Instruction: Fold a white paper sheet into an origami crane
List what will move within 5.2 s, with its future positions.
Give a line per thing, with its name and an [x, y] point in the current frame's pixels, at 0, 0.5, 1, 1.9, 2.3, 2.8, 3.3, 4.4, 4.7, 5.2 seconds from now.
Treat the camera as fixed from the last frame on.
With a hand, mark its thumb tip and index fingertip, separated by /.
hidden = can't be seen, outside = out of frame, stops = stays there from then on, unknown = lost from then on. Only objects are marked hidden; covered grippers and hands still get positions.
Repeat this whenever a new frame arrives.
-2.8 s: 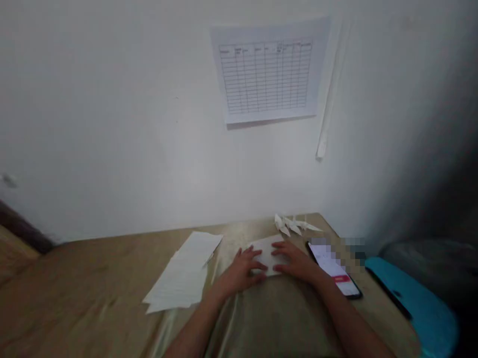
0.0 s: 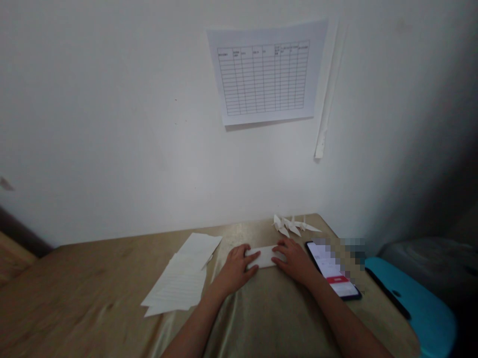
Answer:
left hand: [257, 269]/[261, 254] [257, 267]/[260, 254] [256, 268]/[260, 254] [256, 268]/[260, 253] [259, 259]/[260, 253] [263, 266]/[258, 253] [255, 270]/[256, 254] [252, 272]/[254, 254] [264, 268]/[255, 252] [267, 268]/[255, 250]
right hand: [274, 259]/[273, 252] [284, 252]/[280, 250] [285, 251]/[283, 246] [286, 247]/[284, 246] [273, 256]/[274, 249] [267, 264]/[271, 248] [279, 266]/[275, 250] [286, 265]/[276, 252] [276, 267]/[274, 251] [273, 267]/[274, 251]

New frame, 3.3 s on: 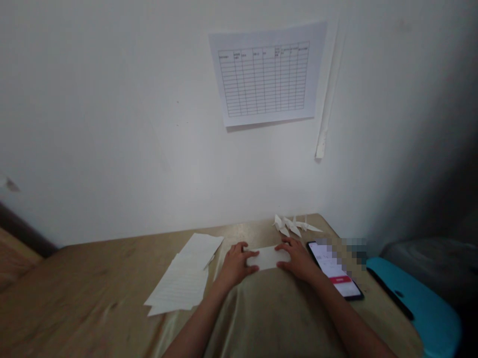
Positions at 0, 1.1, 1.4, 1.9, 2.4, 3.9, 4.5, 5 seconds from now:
left hand: [256, 270]/[258, 254] [254, 272]/[255, 254] [266, 268]/[256, 252] [268, 267]/[257, 250] [262, 269]/[256, 252] [263, 269]/[255, 253] [270, 267]/[256, 250] [262, 270]/[255, 253]

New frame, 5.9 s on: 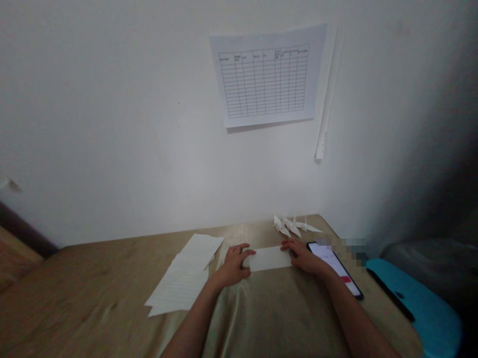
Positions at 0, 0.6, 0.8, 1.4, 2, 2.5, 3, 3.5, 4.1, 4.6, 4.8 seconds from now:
white paper sheet: [267, 259] [267, 258] [267, 258] [267, 258] [266, 257] [266, 250] [267, 260] [264, 255] [263, 251] stops
left hand: [245, 273]/[255, 254] [255, 274]/[253, 249] [255, 275]/[253, 250] [255, 275]/[254, 252] [254, 274]/[254, 249] [260, 283]/[262, 260] [257, 269]/[262, 262] [259, 271]/[260, 253] [259, 275]/[259, 259] [257, 267]/[259, 265] [259, 271]/[260, 263]
right hand: [297, 264]/[282, 251] [285, 264]/[279, 245] [285, 264]/[278, 245] [285, 263]/[280, 246] [285, 255]/[280, 249] [293, 258]/[283, 254] [281, 260]/[275, 252] [279, 268]/[268, 258] [277, 272]/[268, 256] [275, 270]/[268, 264] [281, 270]/[269, 263]

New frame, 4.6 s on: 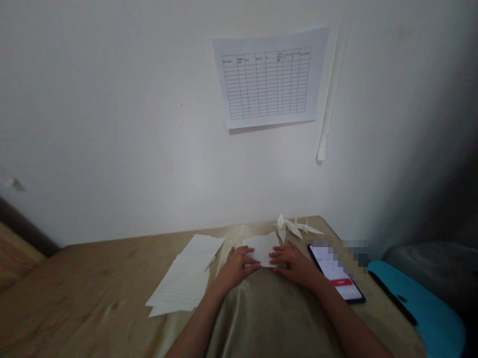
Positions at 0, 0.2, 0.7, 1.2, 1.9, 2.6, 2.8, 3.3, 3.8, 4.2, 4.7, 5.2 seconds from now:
white paper sheet: [263, 250] [264, 250] [265, 255] [267, 263] [266, 262] [266, 261] [267, 261] stops
left hand: [258, 268]/[260, 266] [260, 272]/[261, 264] [257, 262]/[259, 260] [258, 264]/[256, 265] [253, 263]/[254, 261] [253, 259]/[259, 251] [256, 257]/[261, 259] [259, 261]/[261, 257] [259, 263]/[261, 258] [259, 262]/[261, 257] [258, 259]/[261, 255] [261, 261]/[260, 252]
right hand: [276, 271]/[269, 265] [282, 272]/[270, 264] [280, 256]/[277, 258] [280, 253]/[278, 257] [280, 250]/[278, 253] [279, 249]/[277, 252] [280, 249]/[277, 251] [279, 249]/[277, 251] [283, 255]/[283, 247] [282, 256]/[281, 247] [281, 253]/[281, 247] [282, 252]/[283, 247]

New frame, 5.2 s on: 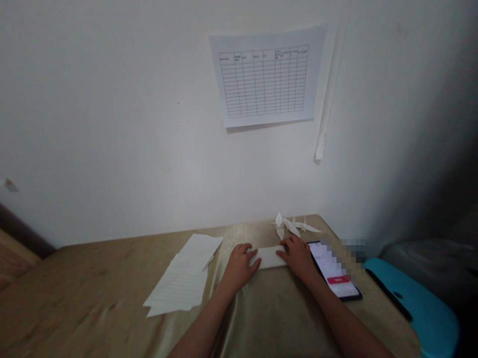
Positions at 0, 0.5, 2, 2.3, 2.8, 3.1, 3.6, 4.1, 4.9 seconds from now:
left hand: [259, 260]/[258, 251] [259, 262]/[258, 251] [260, 273]/[260, 257] [255, 274]/[255, 256] [246, 277]/[250, 257] [244, 277]/[249, 258] [262, 274]/[258, 253] [269, 271]/[258, 252] [261, 273]/[257, 253]
right hand: [280, 250]/[281, 245] [284, 249]/[282, 250] [275, 269]/[271, 254] [279, 269]/[271, 254] [293, 268]/[275, 253] [295, 268]/[275, 255] [279, 270]/[273, 254] [272, 270]/[272, 253] [280, 270]/[271, 253]

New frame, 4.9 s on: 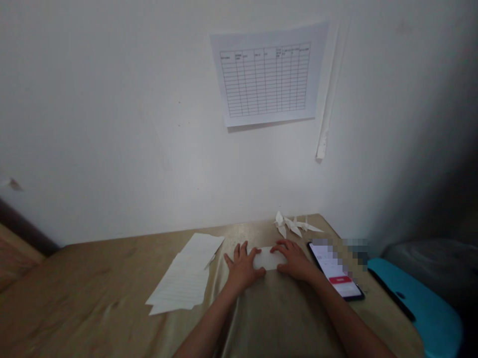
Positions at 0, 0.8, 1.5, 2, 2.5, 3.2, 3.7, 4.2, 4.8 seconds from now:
left hand: [262, 273]/[258, 253] [247, 275]/[252, 254] [262, 270]/[253, 253] [268, 269]/[253, 250] [262, 271]/[254, 254] [245, 275]/[252, 258] [252, 268]/[253, 254] [262, 273]/[263, 257] [265, 271]/[264, 259]
right hand: [281, 270]/[272, 252] [293, 268]/[275, 256] [281, 270]/[276, 255] [275, 268]/[275, 254] [285, 268]/[276, 254] [296, 268]/[279, 257] [289, 269]/[278, 255] [285, 269]/[278, 260] [278, 260]/[279, 260]

